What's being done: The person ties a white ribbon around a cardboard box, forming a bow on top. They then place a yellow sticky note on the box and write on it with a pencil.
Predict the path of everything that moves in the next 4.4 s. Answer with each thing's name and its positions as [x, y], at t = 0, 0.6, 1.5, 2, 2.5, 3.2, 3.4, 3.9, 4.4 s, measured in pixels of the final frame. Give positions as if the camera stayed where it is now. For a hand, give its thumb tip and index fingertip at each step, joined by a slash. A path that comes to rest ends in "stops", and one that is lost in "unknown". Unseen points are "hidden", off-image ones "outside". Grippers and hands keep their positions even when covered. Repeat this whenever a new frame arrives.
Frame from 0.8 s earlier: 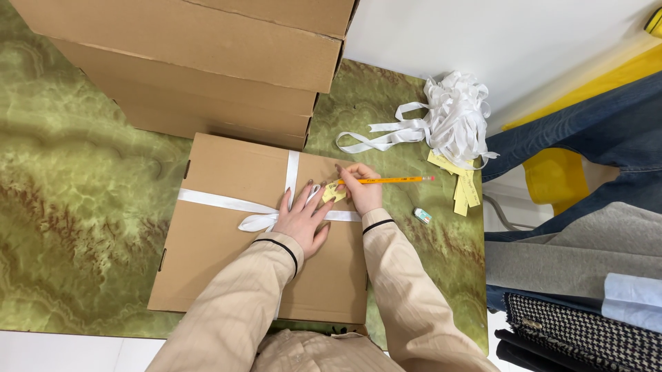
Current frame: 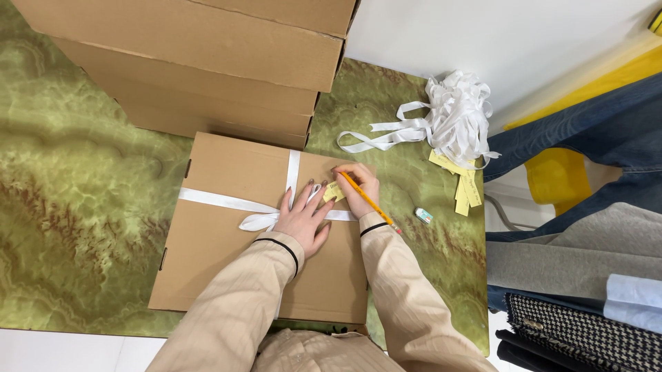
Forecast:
orange pencil: [369, 200] [385, 193] [381, 183] stops
right hand: [336, 175]/[335, 169] [345, 169]/[342, 181] [337, 173]/[345, 190] stops

